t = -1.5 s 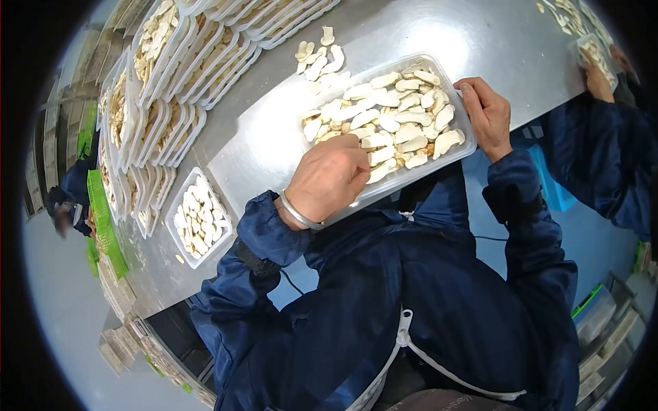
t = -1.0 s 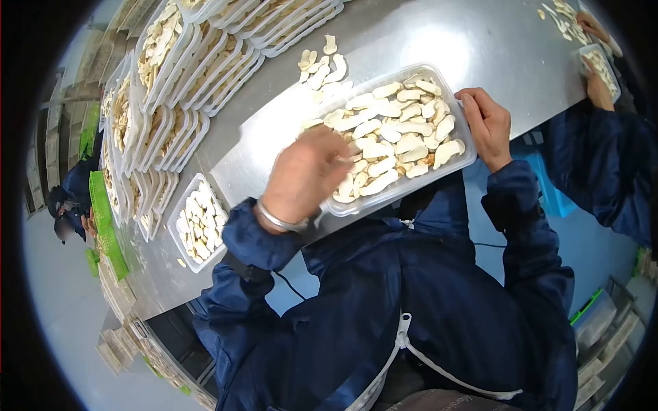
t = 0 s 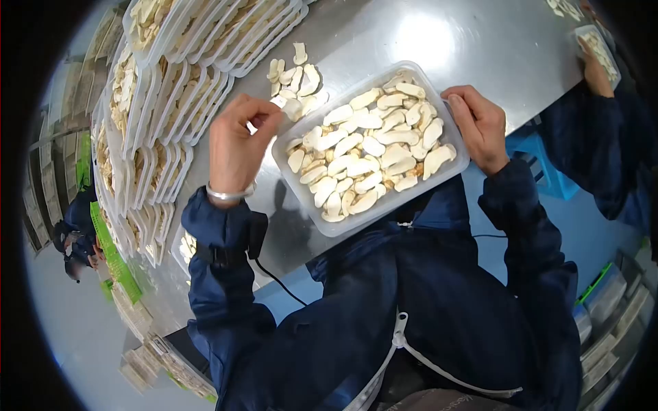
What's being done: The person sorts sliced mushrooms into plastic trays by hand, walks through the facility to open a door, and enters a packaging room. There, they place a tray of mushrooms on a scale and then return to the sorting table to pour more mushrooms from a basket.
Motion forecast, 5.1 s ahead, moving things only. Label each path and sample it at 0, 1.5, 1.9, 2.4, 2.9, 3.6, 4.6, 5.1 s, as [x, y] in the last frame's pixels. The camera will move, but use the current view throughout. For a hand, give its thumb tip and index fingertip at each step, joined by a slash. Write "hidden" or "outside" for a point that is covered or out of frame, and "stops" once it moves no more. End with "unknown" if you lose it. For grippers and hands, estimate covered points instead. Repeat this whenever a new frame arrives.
clear plastic tray of neatly arranged mushroom slices: [370, 149] [363, 149] [358, 153] [360, 153] [359, 152] [359, 156] [364, 161] [364, 159]
mushroom slice: hidden [303, 106] [297, 104] [297, 102] [294, 105] [278, 104] [315, 162] [310, 161]
left hand: [279, 120]/[277, 115] [291, 115]/[286, 104] [290, 114]/[279, 106] [295, 109]/[288, 94] [291, 110]/[283, 97] [278, 115]/[273, 102] [314, 177]/[303, 171] [282, 154]/[281, 149]

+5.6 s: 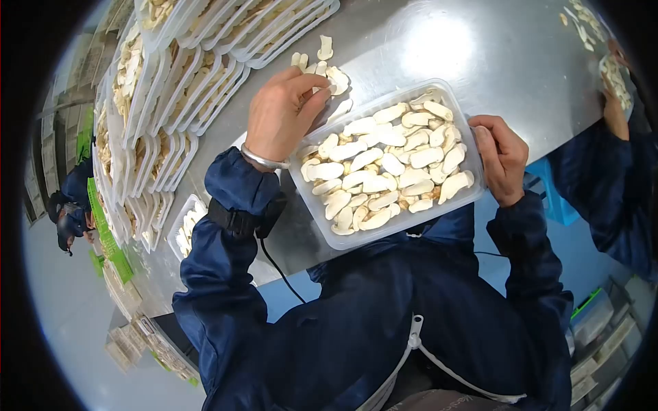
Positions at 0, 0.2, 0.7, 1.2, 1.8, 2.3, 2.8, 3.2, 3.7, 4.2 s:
clear plastic tray of neatly arranged mushroom slices: [387, 164] [385, 164] [388, 164] [387, 164] [384, 164] [457, 155] [387, 146] [365, 150] stops
mushroom slice: [335, 80] [333, 89] [316, 140] [315, 144] [315, 144] [315, 144] [315, 144] hidden hidden hidden
mushroom slice: hidden hidden hidden hidden [341, 108] [342, 107] [280, 125] [333, 140] [404, 160] [406, 94]
left hand: [322, 95]/[321, 85] [329, 92]/[326, 83] [306, 142]/[304, 136] [299, 136]/[293, 130] [314, 104]/[315, 96] [333, 117]/[324, 107] [275, 138]/[274, 130] [322, 147]/[325, 131] [381, 170]/[391, 160] [258, 212]/[255, 203]
right hand: [479, 127]/[474, 122] [480, 126]/[474, 123] [478, 127]/[473, 122] [481, 127]/[475, 122] [474, 145]/[472, 130] [538, 139]/[536, 129] [472, 128]/[468, 113] [473, 130]/[470, 111] [425, 163]/[424, 153] [410, 82]/[416, 82]

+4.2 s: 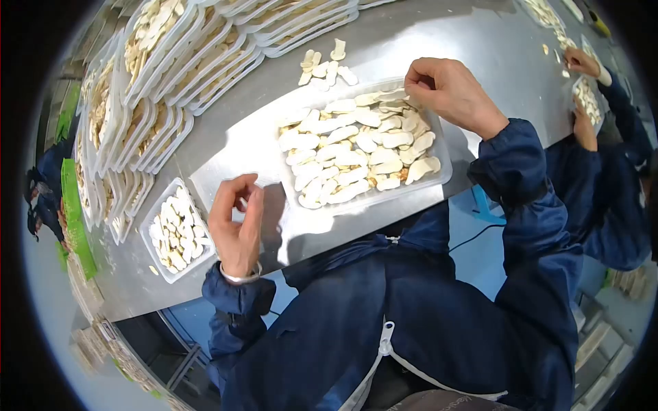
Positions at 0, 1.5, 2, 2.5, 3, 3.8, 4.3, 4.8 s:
mushroom slice: [338, 49] [338, 49] [336, 51] [392, 50] [399, 161] [383, 162] [382, 146] [382, 144]
left hand: [256, 192]/[254, 184] [243, 229]/[243, 221] [256, 241]/[255, 231] stops
right hand: [415, 86]/[418, 87] [428, 59]/[415, 51] [354, 44]/[329, 40] [405, 49]/[403, 42] [418, 160]/[419, 156] [406, 159]/[401, 154] [401, 155]/[395, 149] [380, 66]/[373, 59]

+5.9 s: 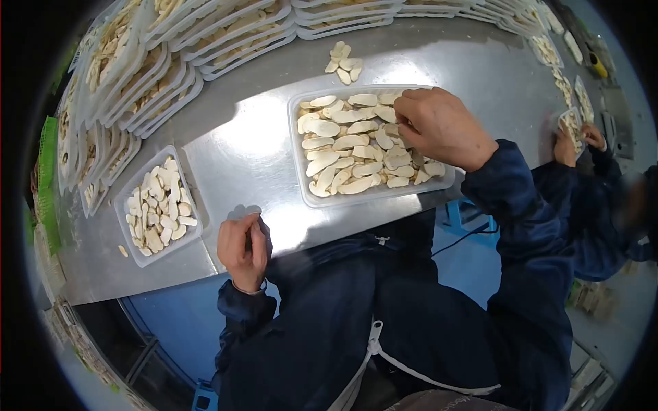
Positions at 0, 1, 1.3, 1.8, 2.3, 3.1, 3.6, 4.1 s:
mushroom slice: [396, 118] [384, 134] [384, 125] hidden hidden hidden hidden hidden
mushroom slice: hidden hidden hidden [349, 61] [363, 62] [416, 112] hidden hidden
left hand: [252, 225]/[255, 216] [253, 226]/[255, 215] [252, 225]/[254, 216] [254, 227]/[254, 216] [254, 226]/[254, 216] [252, 228]/[255, 224] [229, 218]/[227, 199] [327, 64]/[316, 62]
right hand: [405, 122]/[413, 118] [396, 145]/[398, 141] [397, 137]/[399, 134] [363, 58]/[358, 46] [375, 55]/[378, 49] [423, 131]/[430, 120] [478, 132]/[482, 124] [481, 139]/[484, 137]

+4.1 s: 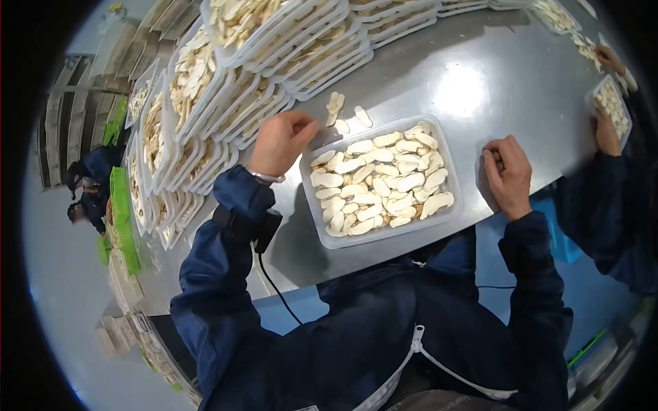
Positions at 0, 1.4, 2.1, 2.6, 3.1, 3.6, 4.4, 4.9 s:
mushroom slice: [341, 126] [341, 126] [341, 126] [336, 131] [378, 170] hidden hidden hidden
mushroom slice: [363, 116] [363, 116] [363, 116] [363, 116] [363, 116] [363, 118] [414, 147] hidden
left hand: [315, 126]/[310, 124] [396, 133]/[396, 130] [330, 128]/[335, 117] [332, 135]/[332, 130] [373, 170]/[376, 165] [355, 118]/[367, 108] [410, 146]/[415, 143] [335, 111]/[320, 110]

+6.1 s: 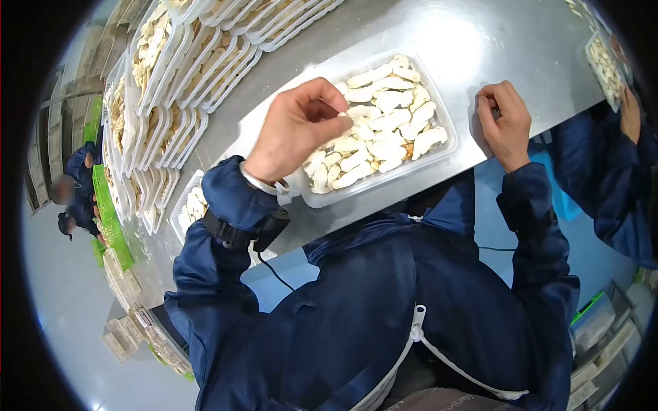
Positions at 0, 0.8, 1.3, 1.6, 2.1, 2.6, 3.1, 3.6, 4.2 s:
clear plastic tray of neatly arranged mushroom slices: [375, 128] [375, 128] [375, 128] [375, 128] [355, 125] [345, 140] [339, 142] [339, 149] [339, 149]
clear plastic tray of loose mushroom slices: [193, 208] [193, 208] [193, 208] [193, 208] [193, 208] [190, 227] [186, 213] [262, 81] [328, 32]
mushroom slice: [347, 115] [354, 98] [375, 110] hidden hidden hidden hidden hidden hidden
left hand: [347, 125]/[344, 112] [348, 105]/[346, 98] [369, 110]/[373, 104] [253, 130]/[254, 118] [187, 263]/[183, 259] [177, 256]/[179, 253] [169, 237]/[169, 234] [193, 142]/[195, 136] [263, 75]/[263, 75]
right hand: [485, 99]/[486, 99] [487, 99]/[489, 99] [486, 98]/[487, 99] [487, 104]/[488, 93] [440, 102]/[439, 97] [427, 125]/[431, 117] [434, 121]/[438, 112] [467, 164]/[479, 154] [348, 231]/[354, 218]

